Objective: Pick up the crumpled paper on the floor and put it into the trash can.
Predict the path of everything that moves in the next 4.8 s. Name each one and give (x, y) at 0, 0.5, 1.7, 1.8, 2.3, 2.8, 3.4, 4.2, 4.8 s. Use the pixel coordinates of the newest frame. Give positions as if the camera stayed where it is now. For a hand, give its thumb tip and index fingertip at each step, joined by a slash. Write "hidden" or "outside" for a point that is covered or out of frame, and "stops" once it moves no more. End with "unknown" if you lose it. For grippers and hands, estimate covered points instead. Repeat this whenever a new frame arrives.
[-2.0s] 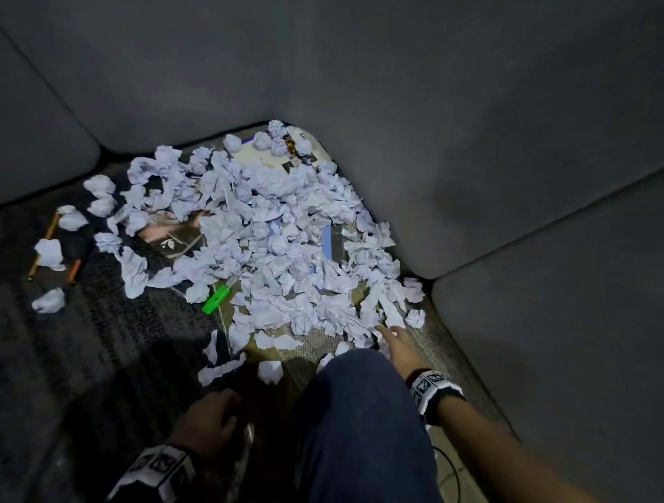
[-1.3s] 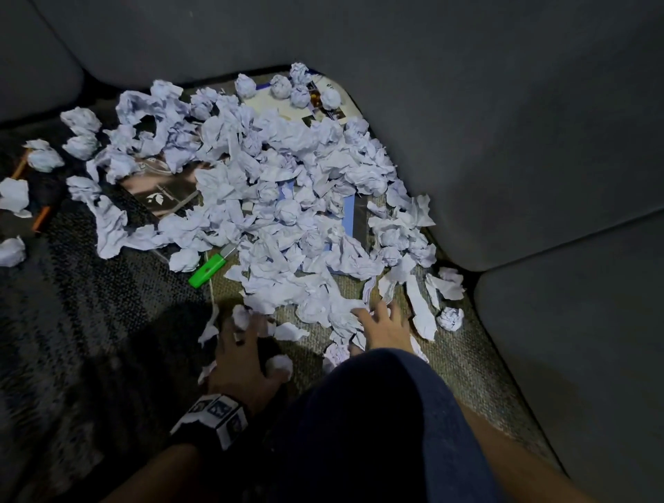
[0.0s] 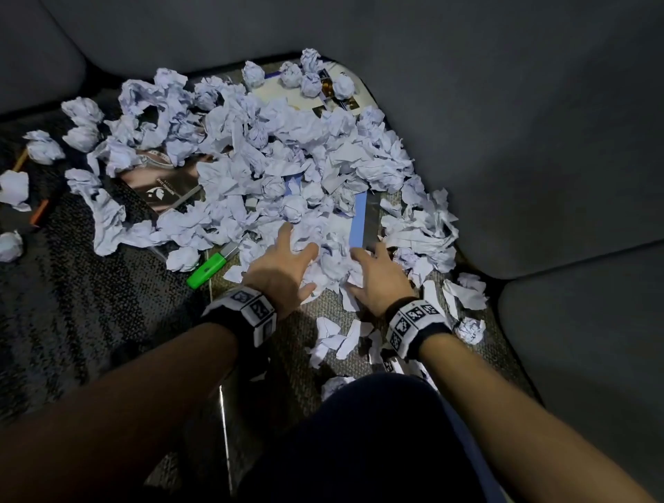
bunch of white paper scraps: (296, 254) (291, 255) (132, 255) (24, 247) outside outside outside hidden hidden
large bunch of crumpled paper: (422, 228) (410, 223) (245, 203) (136, 170) outside outside outside hidden hidden
long crumpled paper wad: (106, 221) (106, 221) (106, 221) (106, 221) (106, 221) (106, 221) (106, 221) (101, 219) (104, 185)
left hand: (314, 283)/(314, 252) (315, 284)/(323, 285) (142, 249)/(109, 251) (30, 238)/outside outside outside outside outside (9, 201)/(25, 181)
right hand: (345, 284)/(354, 256) (408, 246)/(432, 198) (220, 230)/(253, 169) (103, 198)/(151, 126) outside outside outside (40, 241)/(59, 197) (79, 181)/(65, 163)

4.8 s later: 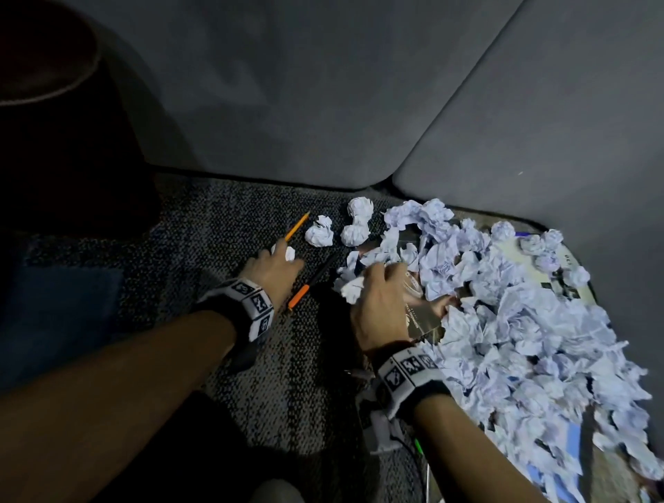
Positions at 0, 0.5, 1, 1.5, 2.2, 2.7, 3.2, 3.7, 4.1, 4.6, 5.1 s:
flat crumpled paper piece: (284, 252) (297, 268) (333, 260) (336, 221) (103, 23) hidden hidden hidden hidden hidden hidden
crumpled paper ball: (360, 208) (360, 208) (360, 208) (352, 211) (309, 111) outside hidden hidden hidden hidden hidden
long crumpled paper wad: (355, 287) (381, 263) (386, 266) (369, 233) (327, 153) outside hidden hidden hidden hidden hidden
small wad of paper scraps: hidden hidden hidden hidden hidden hidden (356, 258) (364, 256) (362, 240) hidden hidden
left hand: (281, 276)/(294, 258) (296, 264)/(292, 263) (325, 260)/(330, 249) (334, 221)/(332, 217) (125, 4)/(113, 19) outside (289, 297)/(288, 299) (367, 277)/(363, 231) (358, 248)/(357, 236) (384, 338)/(405, 346) (424, 367)/(422, 356)
right hand: (370, 299)/(362, 274) (384, 275)/(393, 239) (373, 294)/(370, 270) (339, 218)/(360, 191) (273, 136)/(290, 85) outside (401, 291)/(398, 273) (363, 355)/(404, 331) (364, 352)/(380, 356) (491, 337)/(482, 320) (433, 351)/(444, 347)

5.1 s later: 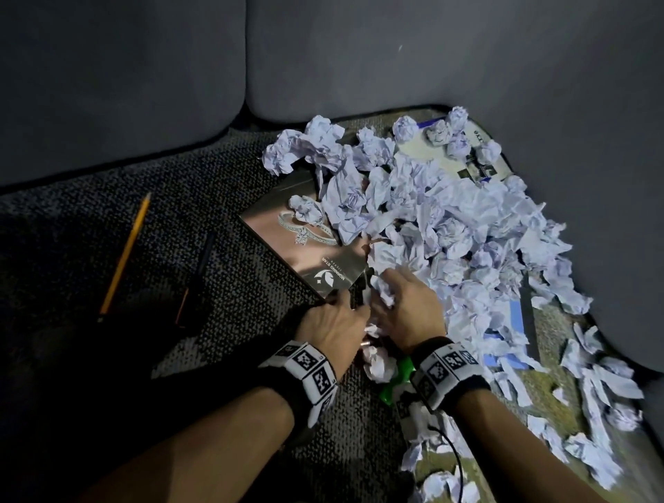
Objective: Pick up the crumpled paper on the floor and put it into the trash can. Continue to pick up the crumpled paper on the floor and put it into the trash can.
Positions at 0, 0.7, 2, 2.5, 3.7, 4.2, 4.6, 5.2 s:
long bunch of crumpled paper: (348, 197) (309, 172) hidden outside hidden hidden hidden hidden
small bunch of paper scraps: hidden hidden hidden hidden (316, 285) (317, 315) (327, 320) (285, 319)
handful of crumpled paper scraps: hidden hidden hidden hidden (337, 310) (337, 352) (410, 324) (393, 299)
silver pen: (334, 350) (334, 350) (334, 350) (334, 350) (334, 350) (336, 333) (344, 361) (344, 361)
left hand: (362, 321)/(358, 308) (271, 248)/(278, 214) unknown
right hand: (368, 297)/(378, 286) (305, 172)/(310, 156) unknown

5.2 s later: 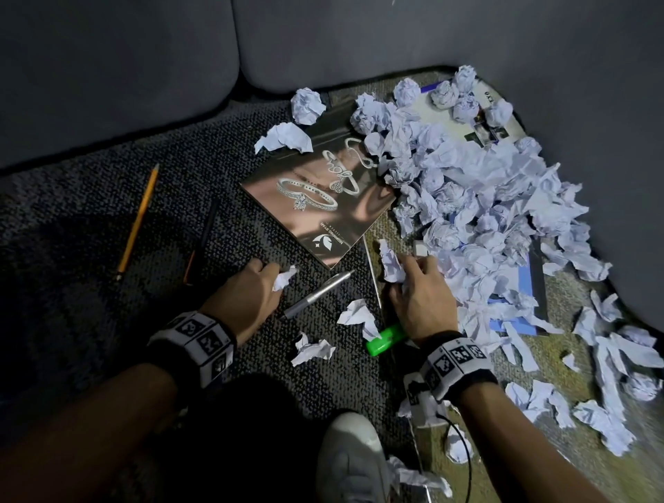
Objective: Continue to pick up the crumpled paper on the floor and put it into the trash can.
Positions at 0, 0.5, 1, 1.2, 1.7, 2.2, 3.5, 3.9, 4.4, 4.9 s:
small bunch of paper scraps: (283, 278) (334, 361) (299, 322) (295, 315) (294, 308) (302, 313) (308, 318) (332, 329) (315, 340) (335, 353)
handful of crumpled paper scraps: (391, 261) (379, 269) (379, 269) (379, 269) (394, 264) (408, 260) (467, 339) (439, 349) (374, 321) (392, 397)
left hand: (278, 287)/(270, 280) (332, 367)/(334, 341) (313, 311)/(308, 318) (303, 308)/(300, 314) (301, 299)/(297, 304) (307, 307)/(303, 308) (314, 315)/(306, 316) (339, 327)/(340, 321) (323, 329)/(338, 337) (341, 344)/(360, 358)
right hand: (390, 282)/(400, 257) (375, 282)/(403, 245) (345, 323)/(362, 289) (355, 313)/(352, 302) (386, 258)/(387, 254) (381, 296)/(401, 269) (477, 302)/(465, 314) (427, 310)/(412, 306) (357, 331)/(366, 317) (422, 460)/(404, 415)

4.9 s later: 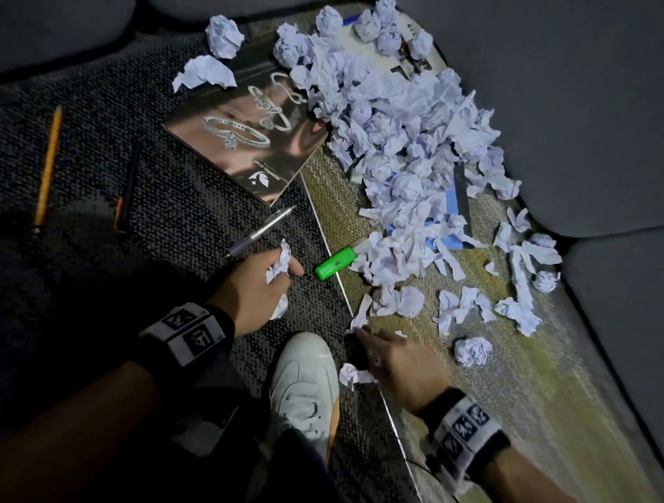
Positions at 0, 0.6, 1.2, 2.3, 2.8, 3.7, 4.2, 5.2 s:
small bunch of paper scraps: (279, 275) (280, 290) (279, 285) (199, 245) hidden hidden hidden hidden
handful of crumpled paper scraps: (340, 312) (369, 396) (360, 338) (288, 229) hidden hidden hidden hidden
round crumpled paper ball: (472, 351) (472, 351) (472, 351) (472, 351) (472, 351) (472, 351) (472, 351) (490, 350)
left hand: (284, 268)/(302, 275) (286, 277)/(302, 285) (286, 274)/(301, 286) (207, 231)/(219, 250) unknown
right hand: (369, 359)/(352, 327) (357, 411)/(353, 364) (368, 346)/(368, 328) (294, 200)/(274, 214) unknown

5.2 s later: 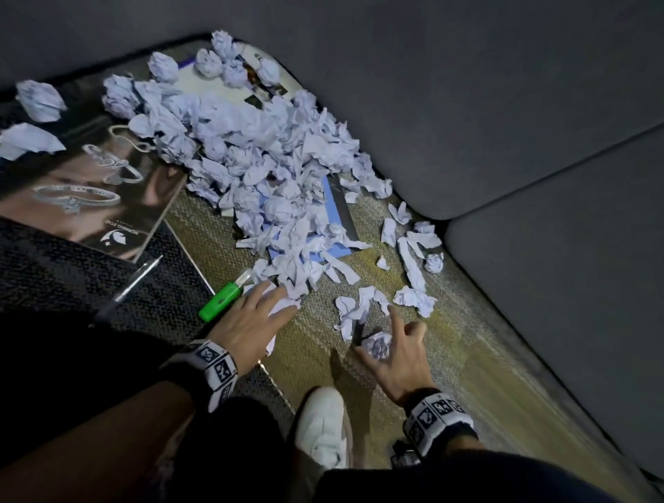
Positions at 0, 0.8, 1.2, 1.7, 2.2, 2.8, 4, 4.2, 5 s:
round crumpled paper ball: (378, 345) hidden hidden (394, 309) (357, 372) stops
small tight paper ball: (434, 263) (434, 263) (434, 263) (434, 263) (421, 256) (406, 248) (390, 208) (383, 208) (388, 223)
crumpled paper wad: hidden hidden hidden hidden hidden (361, 223) (337, 223) (335, 222) (327, 222)
left hand: (265, 335)/(297, 298) (303, 328)/(293, 322) (349, 299)/(341, 289) (336, 329)/(335, 276) (331, 320)/(328, 284) (355, 282)/(366, 245) (345, 228)/(342, 223) (347, 229)/(334, 230) (337, 226)/(329, 225)
right hand: (352, 346)/(389, 302) (341, 327)/(343, 326) (382, 292)/(387, 298) (403, 282)/(410, 266) (421, 242)/(412, 228) (399, 248)/(407, 248) (378, 206)/(394, 205) (377, 212)/(383, 210) (382, 232)/(381, 227)

